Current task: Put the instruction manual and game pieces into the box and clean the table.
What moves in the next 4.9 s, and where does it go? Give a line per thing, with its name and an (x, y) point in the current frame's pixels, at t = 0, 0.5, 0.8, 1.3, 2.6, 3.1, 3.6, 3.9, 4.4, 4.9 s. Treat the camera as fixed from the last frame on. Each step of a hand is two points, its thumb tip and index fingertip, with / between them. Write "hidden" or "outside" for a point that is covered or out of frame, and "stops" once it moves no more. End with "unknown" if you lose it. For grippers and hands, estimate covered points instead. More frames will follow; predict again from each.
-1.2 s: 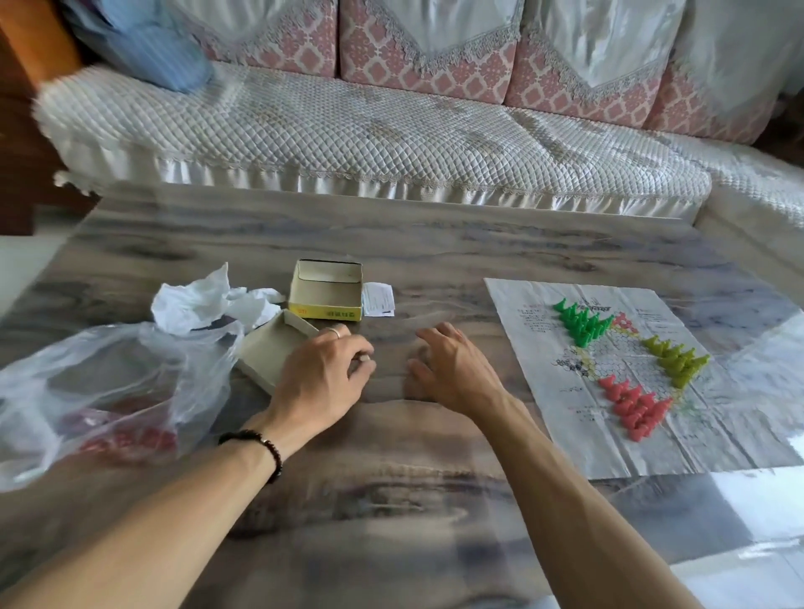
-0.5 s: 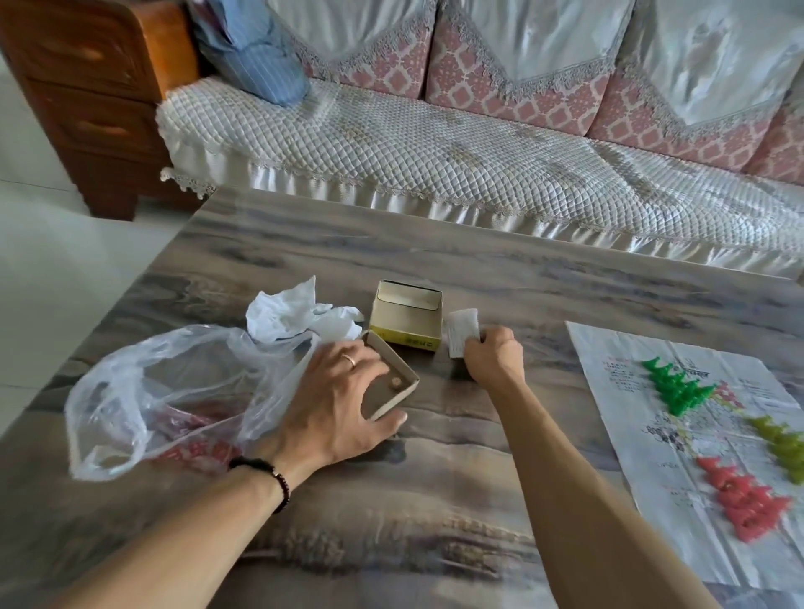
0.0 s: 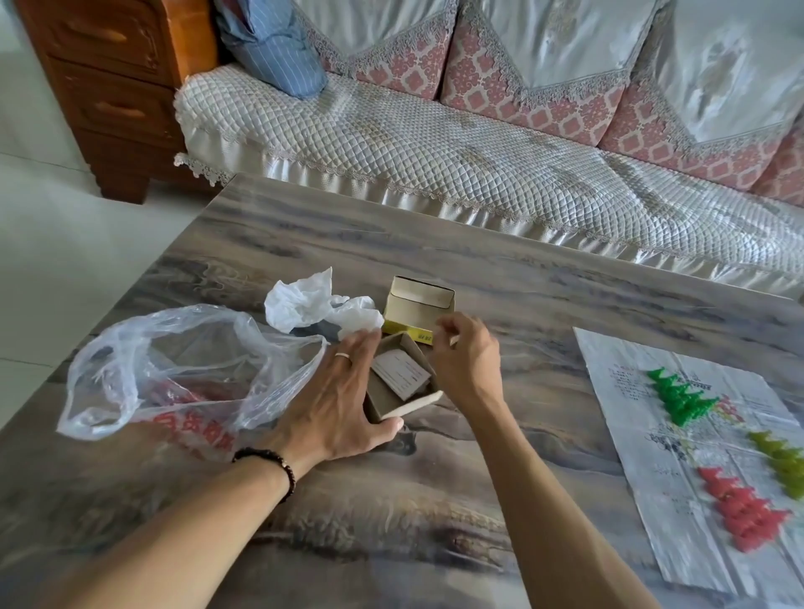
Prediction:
cardboard box tray: (402, 375) (412, 399) (417, 437) (417, 437) hidden hidden hidden hidden hidden hidden
yellow-green printed box lid: (417, 309) (455, 315) (449, 322) (431, 369) (421, 398) (421, 403) (451, 342) (412, 282) (312, 242) (272, 235)
left hand: (404, 420)/(378, 320) (410, 440)/(387, 332) (423, 348)/(388, 267) (420, 331)/(402, 331) (407, 356)/(406, 367) (424, 424)/(410, 356) (439, 365)/(443, 328) (403, 297)/(408, 268) (303, 237)/(299, 232) (261, 246)/(261, 224)
right hand: (443, 328)/(433, 326) (471, 341)/(473, 353) (471, 331)/(485, 346) (460, 335)/(453, 348) (431, 348)/(439, 373) (441, 360)/(456, 357) (471, 377)/(465, 344) (433, 306)/(424, 282) (342, 258)/(323, 239) (311, 252)/(285, 247)

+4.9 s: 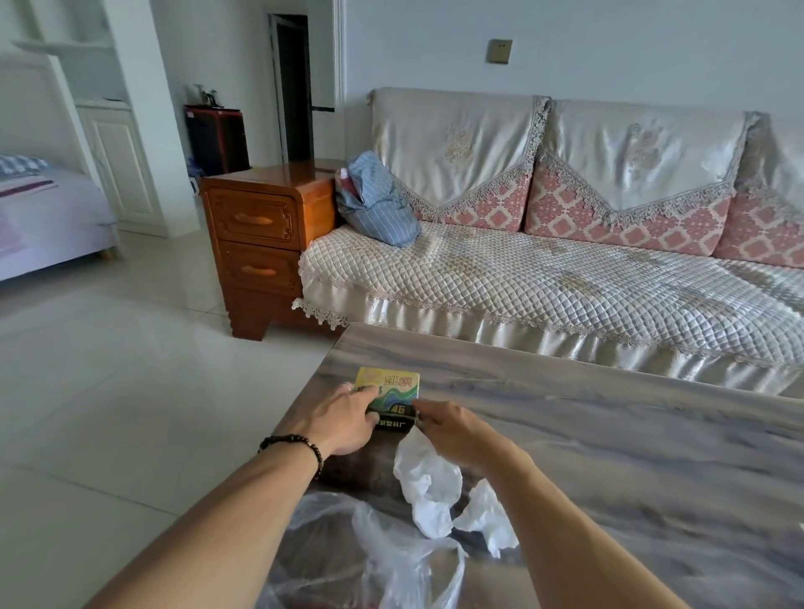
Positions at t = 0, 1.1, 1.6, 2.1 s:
yellow-green printed box lid: (387, 396) (372, 406) (372, 406) hidden
clear plastic bag with red print: (364, 555) (333, 606) (415, 580) outside
larger crumpled white tissue: (426, 480) (422, 477) (565, 518) hidden
smaller crumpled white tissue: (487, 517) (525, 561) hidden hidden
left hand: (378, 410)/(376, 383) outside/(363, 513) (470, 574)/(489, 547) unknown
right hand: (429, 416)/(400, 408) (438, 518)/(438, 525) (600, 578)/(593, 573) unknown

